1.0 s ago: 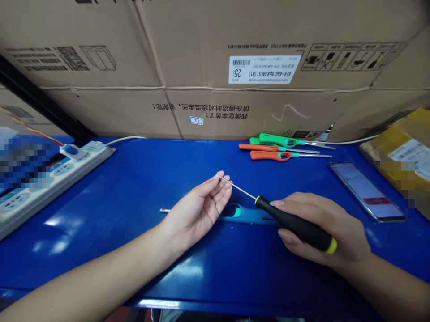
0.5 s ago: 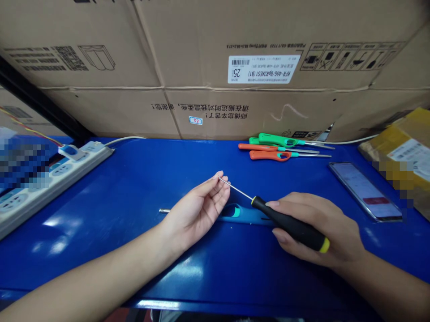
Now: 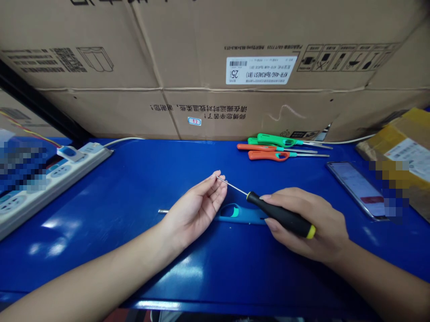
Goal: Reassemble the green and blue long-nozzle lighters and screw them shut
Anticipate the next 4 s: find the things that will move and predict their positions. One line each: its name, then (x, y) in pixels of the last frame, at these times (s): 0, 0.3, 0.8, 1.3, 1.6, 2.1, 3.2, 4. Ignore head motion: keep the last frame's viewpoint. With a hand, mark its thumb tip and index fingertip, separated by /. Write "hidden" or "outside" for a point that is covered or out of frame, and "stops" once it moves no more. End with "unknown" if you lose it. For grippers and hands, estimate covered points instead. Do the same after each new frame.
black and yellow screwdriver: (275, 212) (278, 213) (277, 213) (278, 207) (286, 197) (358, 142) (311, 177) (310, 183)
tiny metal screw: (219, 178) (219, 178) (218, 176) (219, 176) (220, 171) (266, 166) (270, 213) (272, 215)
left hand: (214, 178)/(218, 172) (213, 178)/(218, 172) (214, 179)/(218, 171) (214, 179)/(218, 171) (208, 167)/(221, 168) (250, 224)/(257, 206) (249, 219)/(254, 210) (249, 222)/(256, 211)
right hand: (267, 214)/(264, 205) (270, 213)/(266, 205) (268, 214)/(264, 204) (270, 208)/(265, 199) (277, 199)/(273, 188) (368, 129)/(356, 138) (303, 173)/(300, 175) (301, 184)/(299, 184)

